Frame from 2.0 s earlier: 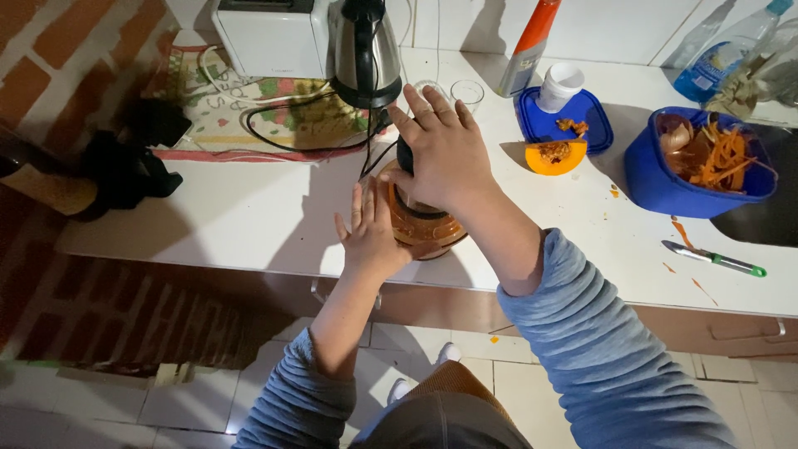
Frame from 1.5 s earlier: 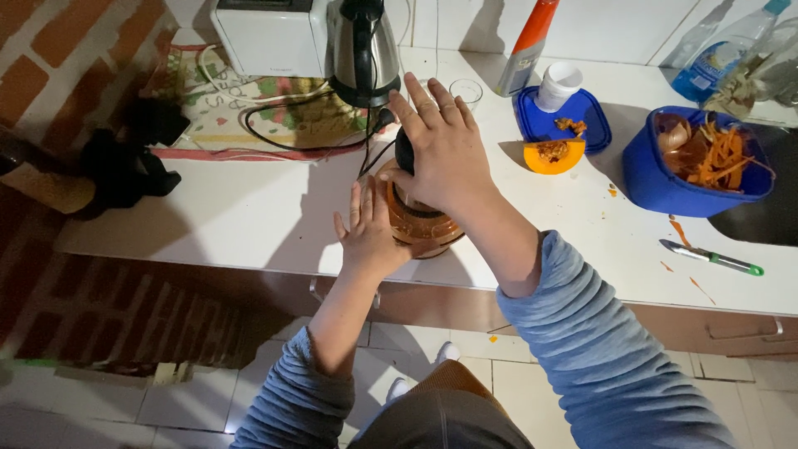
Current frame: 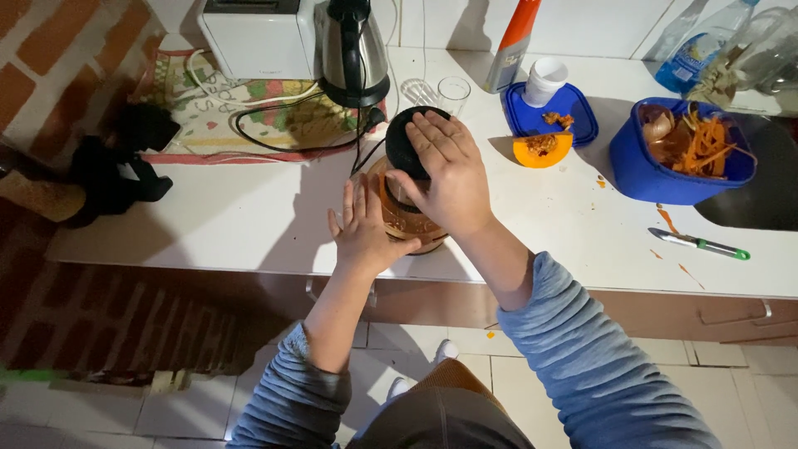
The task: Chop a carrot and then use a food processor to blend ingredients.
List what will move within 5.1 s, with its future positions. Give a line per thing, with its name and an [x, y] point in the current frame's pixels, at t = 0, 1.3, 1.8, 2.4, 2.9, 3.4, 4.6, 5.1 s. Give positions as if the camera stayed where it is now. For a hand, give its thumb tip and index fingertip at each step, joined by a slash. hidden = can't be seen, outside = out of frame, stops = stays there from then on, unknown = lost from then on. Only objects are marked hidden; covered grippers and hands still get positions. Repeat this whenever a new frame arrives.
black and steel chopper motor unit: [415, 156] [416, 155] [414, 154] [411, 154] [423, 154] [441, 118] [492, 141] [492, 141]
clear plastic chopper lid: [411, 213] [411, 212] [410, 211] [407, 210] [414, 206] [419, 197] [410, 192] [410, 185]
left hand: [418, 246]/[370, 180] [416, 246]/[369, 179] [415, 246]/[369, 178] [414, 244]/[368, 179] [427, 244]/[372, 180] [428, 243]/[371, 174] [357, 198]/[322, 177] [334, 187]/[337, 186]
right hand: [392, 172]/[411, 124] [392, 171]/[411, 123] [390, 172]/[409, 125] [388, 187]/[430, 103] [401, 194]/[472, 111] [417, 145]/[488, 69] [491, 172]/[535, 138] [479, 176]/[477, 180]

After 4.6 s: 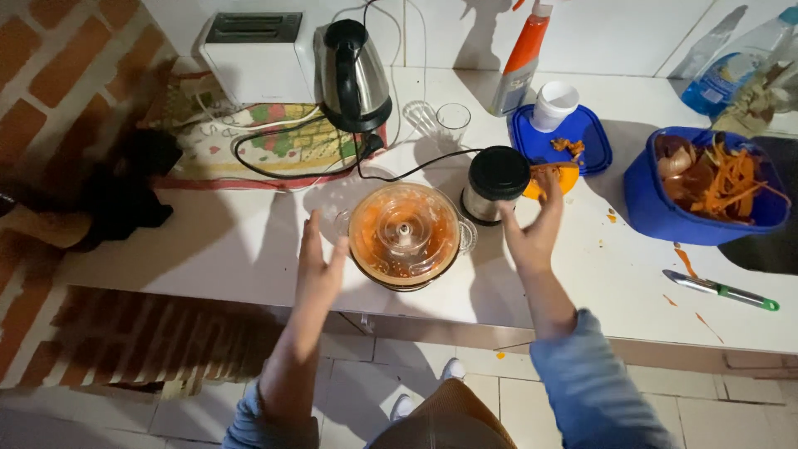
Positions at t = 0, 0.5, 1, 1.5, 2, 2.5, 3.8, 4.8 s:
clear plastic chopper lid: [404, 231] [403, 225] [379, 181] [332, 190] [282, 213] [292, 218] [300, 213] [300, 213]
glass chopper bowl: [404, 241] [404, 241] [404, 241] [404, 241] [404, 241] [404, 241] [412, 244] [420, 263]
chopper blade with white shaft: [404, 233] [404, 233] [404, 233] [404, 233] [404, 233] [397, 230] [524, 237] [524, 233]
left hand: [347, 238]/[316, 212] [324, 227]/[332, 220] [268, 184]/[283, 158] [274, 213]/[250, 189] [254, 234]/[223, 235] [265, 246]/[238, 237] [352, 228]/[345, 240] [360, 244]/[345, 255]
right hand: [491, 210]/[539, 178] [475, 219]/[475, 221] [466, 191]/[468, 177] [460, 195]/[461, 169] [446, 215]/[441, 203] [399, 223]/[397, 211] [543, 228]/[547, 218] [466, 251]/[465, 239]

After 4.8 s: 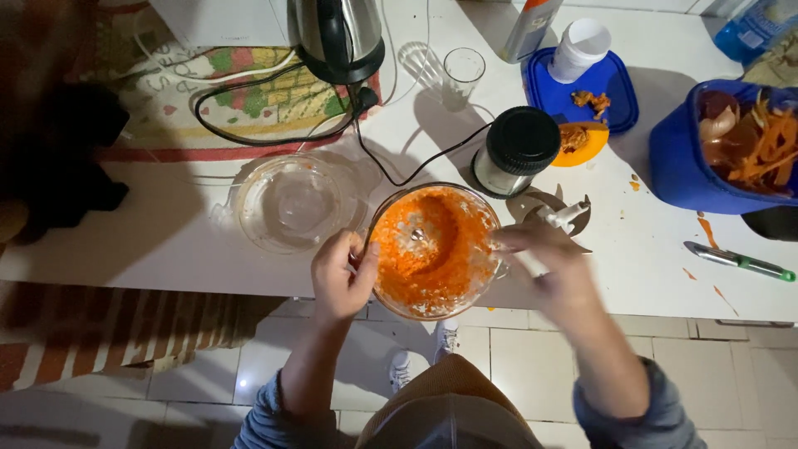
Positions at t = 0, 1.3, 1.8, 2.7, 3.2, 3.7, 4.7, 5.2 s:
chopped carrot: [434, 251] [430, 265] [424, 269] [429, 269] [428, 273] stops
left hand: [372, 244]/[355, 258] [379, 247]/[363, 256] [379, 242]/[362, 252] [381, 244]/[362, 251] [392, 245]/[376, 248] [389, 244]/[376, 249] [395, 250]/[375, 257] [396, 250]/[377, 257]
right hand: [500, 251]/[500, 238] [409, 259]/[385, 258] [454, 254]/[418, 234] [444, 236]/[422, 224] [431, 237]/[401, 217] [441, 256]/[431, 243] [449, 271]/[436, 249] [437, 260]/[437, 243]

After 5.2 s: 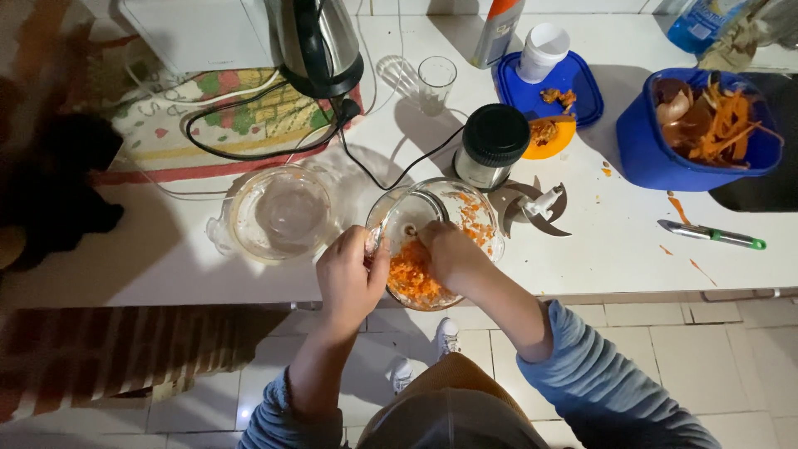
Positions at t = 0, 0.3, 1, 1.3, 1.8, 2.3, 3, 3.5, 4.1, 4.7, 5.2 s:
glass chopper bowl: [434, 243] [434, 246] [404, 232] [396, 224] stops
chopped carrot: [415, 272] [409, 269] [398, 257] [400, 249] [383, 260] [390, 249] [390, 254] [379, 248] [390, 250] [389, 249] [376, 240]
left hand: [386, 243]/[368, 251] [390, 242]/[372, 251] [350, 236]/[339, 250] [343, 226]/[337, 240] stops
right hand: [428, 255]/[426, 239] [403, 275]/[411, 252] [368, 239]/[369, 223] [387, 226]/[387, 207] [374, 262]/[369, 261] [347, 209]/[355, 215] [393, 234]/[386, 236] [405, 244]/[400, 249] [394, 228]/[390, 230] [382, 222]/[394, 216] [396, 238]/[396, 227]

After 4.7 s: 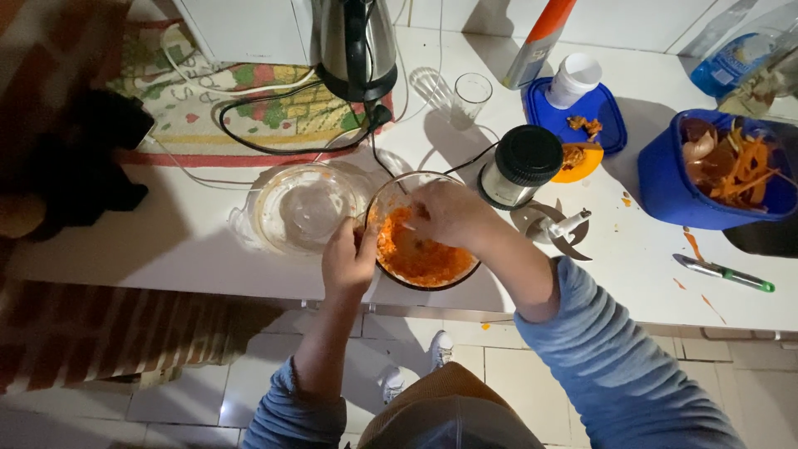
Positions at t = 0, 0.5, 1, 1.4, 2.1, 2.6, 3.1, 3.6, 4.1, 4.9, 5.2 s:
chopper blade with white shaft: [556, 229] [556, 229] [561, 229] [575, 225] [420, 233] [420, 237] [417, 240] [421, 230] stops
right hand: [413, 228]/[424, 223] [426, 245]/[425, 234] [583, 227]/[599, 204] [591, 213]/[600, 199] [420, 220]/[430, 210] [420, 233]/[426, 217] [422, 236]/[428, 221] [429, 266]/[470, 274] [413, 250]/[427, 272] [419, 244]/[450, 257] [440, 269]/[477, 269]

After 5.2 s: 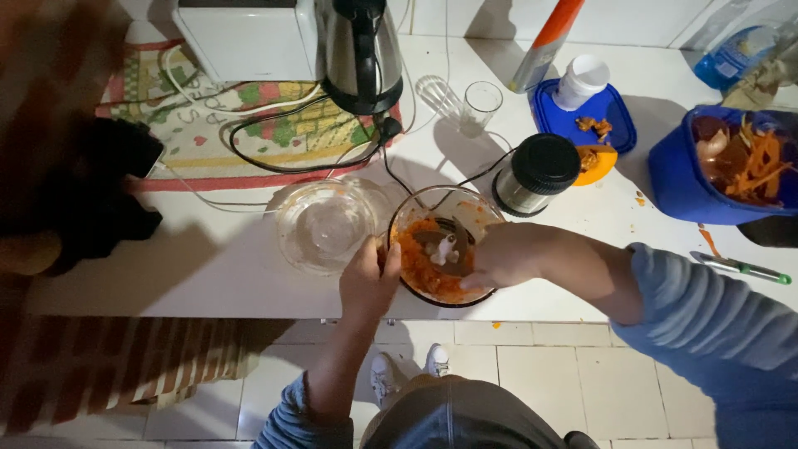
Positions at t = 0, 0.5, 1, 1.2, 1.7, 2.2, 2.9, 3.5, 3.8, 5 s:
clear plastic chopper lid: [328, 227] [328, 227] [328, 227] [328, 227] [328, 227] [328, 227] [328, 227] [332, 224] [325, 225] [379, 184]
chopped carrot: [435, 273] [429, 265] [438, 276] [438, 275] [435, 280] [422, 260] [445, 263] [465, 252] stops
left hand: [396, 247]/[385, 256] [393, 243]/[384, 255] [369, 237]/[353, 229] [359, 243]/[346, 236] [372, 243]/[368, 234] [376, 241]/[375, 238] [376, 241]/[375, 236] [330, 232]/[325, 226] [289, 225]/[269, 222] [289, 201]/[294, 189]
right hand: [465, 284]/[501, 281] [444, 310]/[474, 311] [422, 251]/[410, 249] [430, 253]/[411, 250] [413, 249]/[408, 247] [454, 284]/[453, 280] [477, 263]/[454, 242] [436, 274]/[438, 224] [430, 280]/[433, 233] [458, 187]/[448, 178]

